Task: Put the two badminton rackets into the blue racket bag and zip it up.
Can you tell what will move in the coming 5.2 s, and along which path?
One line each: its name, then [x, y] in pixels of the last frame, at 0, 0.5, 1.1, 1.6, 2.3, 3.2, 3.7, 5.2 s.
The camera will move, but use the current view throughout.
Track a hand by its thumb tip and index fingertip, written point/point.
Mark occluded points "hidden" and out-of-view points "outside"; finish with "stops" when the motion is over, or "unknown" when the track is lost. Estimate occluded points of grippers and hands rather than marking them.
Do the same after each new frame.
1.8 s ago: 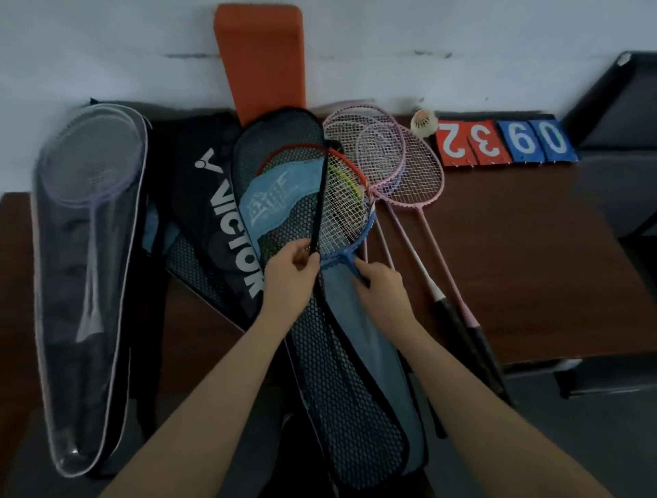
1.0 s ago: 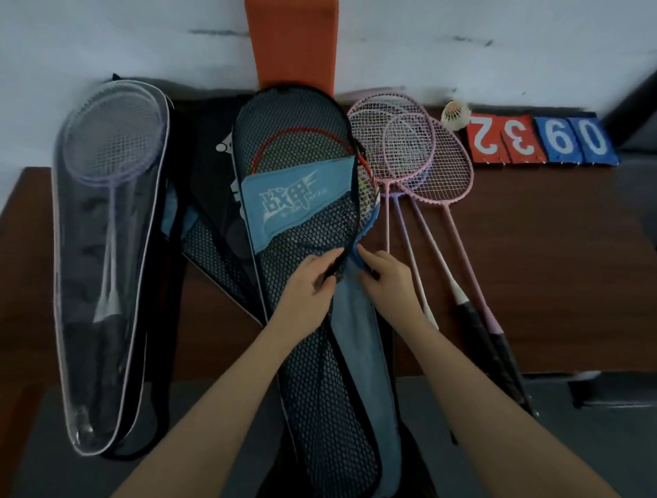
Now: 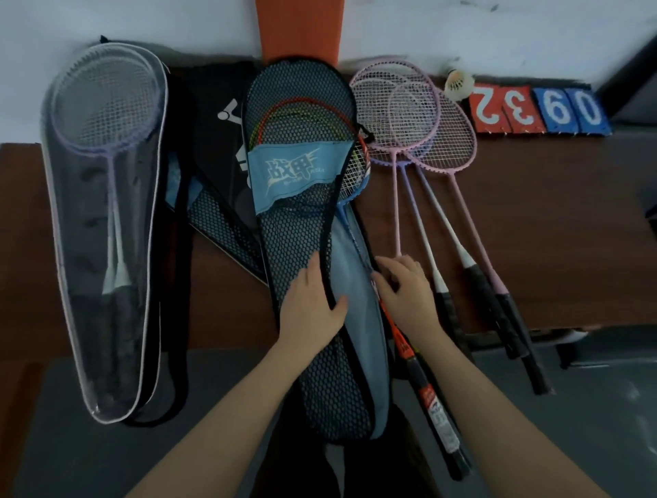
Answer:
blue mesh racket bag: [313, 241] [321, 254] [333, 275] [307, 266] [309, 279] [293, 286] [292, 297] [304, 328]
pair of orange and yellow rackets: [359, 255] [357, 249] [343, 226] [332, 229] [328, 233] [308, 234] [307, 239] [317, 236]
left hand: [346, 291]/[315, 246] [355, 349]/[325, 318] [357, 367]/[351, 331] [316, 369]/[309, 342] [323, 390]/[325, 381] [284, 389]/[292, 382] outside/[297, 422] [294, 489]/[291, 488]
right hand: [375, 273]/[376, 258] [399, 359]/[408, 322] [375, 326]/[385, 302] [337, 328]/[355, 297] [358, 418]/[374, 384] [336, 431]/[348, 385] [325, 435]/[331, 411] [334, 487]/[342, 430]

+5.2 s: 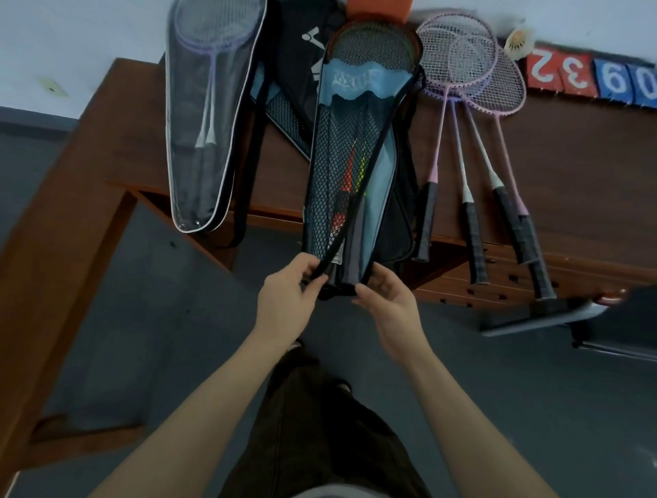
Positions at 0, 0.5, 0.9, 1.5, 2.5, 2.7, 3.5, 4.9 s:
blue mesh racket bag: [356, 152] [357, 147] [364, 148] [388, 153] [376, 136] [375, 131] [379, 121] [368, 118]
left hand: [324, 274]/[323, 270] [328, 267]/[325, 259] [361, 264]/[355, 259] [395, 230]/[390, 210] [422, 55]/[433, 42] [427, 54]/[427, 47] [425, 42]/[424, 48] [406, 37]/[400, 43]
right hand: [353, 287]/[365, 264] [337, 275]/[356, 262] [368, 268]/[373, 254] [443, 230]/[439, 223] [425, 72]/[425, 70] [423, 77]/[423, 70] [430, 64]/[426, 57] [408, 57]/[410, 56]

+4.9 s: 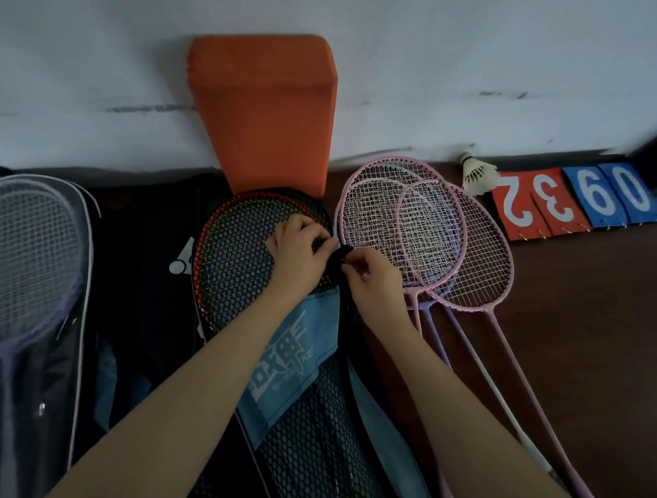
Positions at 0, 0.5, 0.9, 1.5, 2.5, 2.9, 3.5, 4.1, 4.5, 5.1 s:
blue mesh racket bag: [313, 400] [321, 414] [328, 427] [331, 441] [381, 494] outside outside outside outside outside
left hand: [334, 235]/[327, 238] [337, 247]/[333, 235] [354, 318]/[352, 323] [380, 384]/[377, 376] [432, 468]/[418, 447] outside outside outside outside outside
right hand: [346, 265]/[348, 260] [376, 344]/[371, 343] [390, 363]/[389, 368] [424, 430]/[421, 431] outside outside outside outside outside outside

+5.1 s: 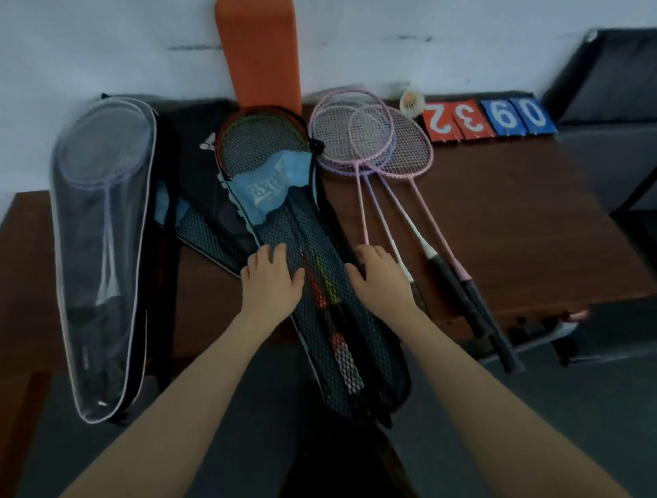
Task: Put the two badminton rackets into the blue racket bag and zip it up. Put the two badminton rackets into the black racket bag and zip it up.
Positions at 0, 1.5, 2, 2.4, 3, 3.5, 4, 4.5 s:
blue mesh racket bag: [303, 257] [128, 259] [124, 258] [115, 252] stops
black Victor racket bag: [234, 226] [234, 226] [234, 226] [234, 262] [217, 260] [204, 256] [193, 254] [189, 263]
left hand: [301, 265]/[282, 240] [58, 222]/[43, 196] [100, 239]/[94, 226] [215, 318]/[212, 301] [195, 316]/[167, 290] [166, 311]/[147, 284] [162, 299]/[151, 274] [207, 418]/[190, 372]
right hand: [347, 260]/[355, 245] [114, 204]/[120, 188] [143, 230]/[152, 212] [256, 306]/[264, 293] [233, 303]/[239, 285] [222, 273]/[238, 257] [226, 339]/[219, 329] [231, 368]/[225, 335]

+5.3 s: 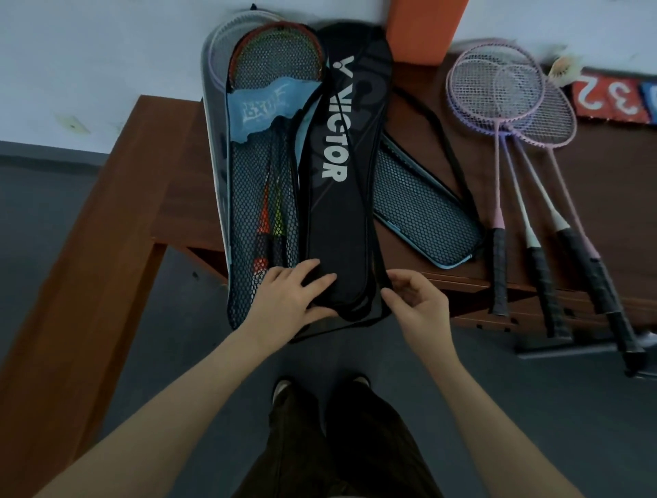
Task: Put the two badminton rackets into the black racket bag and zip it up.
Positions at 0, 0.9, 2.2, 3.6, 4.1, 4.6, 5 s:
blue mesh racket bag: [267, 175] [272, 181] [256, 161] [239, 151] stops
black Victor racket bag: [342, 173] [348, 170] [333, 167] [375, 156] [395, 140] [393, 149] [428, 149]
left hand: [336, 308]/[328, 277] [290, 261]/[272, 232] [223, 173]/[213, 152] [363, 170]/[354, 163] [409, 124]/[387, 130] [391, 132]/[389, 99] [430, 133]/[432, 108]
right hand: [383, 291]/[383, 275] [368, 262]/[378, 241] [274, 176]/[279, 148] [392, 158]/[395, 138] [406, 150]/[405, 136] [417, 164]/[420, 148] [466, 165]/[466, 149]

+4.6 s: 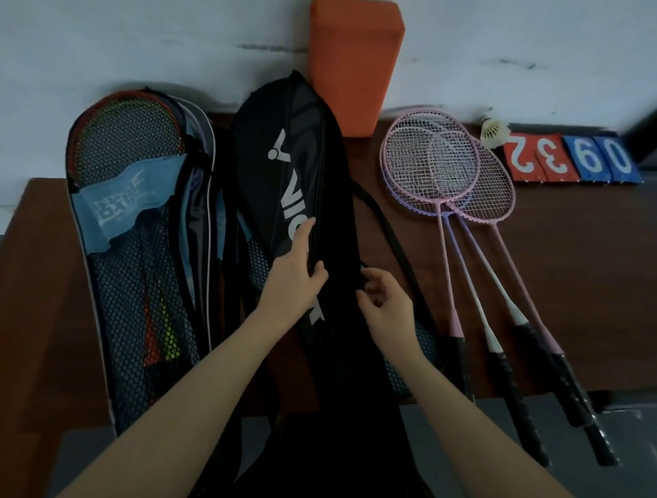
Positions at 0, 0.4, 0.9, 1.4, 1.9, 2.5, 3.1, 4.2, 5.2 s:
black Victor racket bag: [326, 287] [367, 281] [425, 290] [439, 300] [423, 302] [469, 299] [474, 301] [459, 302] [441, 317]
pink badminton racket: [445, 257] [445, 257] [445, 257] [445, 257] [453, 245] [512, 251] [514, 255] [527, 245] [502, 336]
pink badminton racket: [517, 275] [517, 275] [517, 275] [517, 275] [517, 275] [517, 275] [517, 275] [540, 255] [516, 348]
left hand: [323, 260]/[315, 221] [367, 260]/[365, 229] [416, 263]/[396, 229] [430, 284]/[421, 254] [416, 283]/[406, 251] [461, 272]/[450, 242] [472, 273]/[458, 246] [437, 265]/[427, 235] [432, 267]/[420, 240]
right hand: [359, 289]/[359, 270] [413, 283]/[410, 262] [488, 267]/[487, 257] [494, 269]/[500, 255] [459, 274]/[459, 250] [524, 279]/[521, 255] [531, 273]/[523, 252] [540, 281]/[543, 234] [543, 380]/[516, 338]

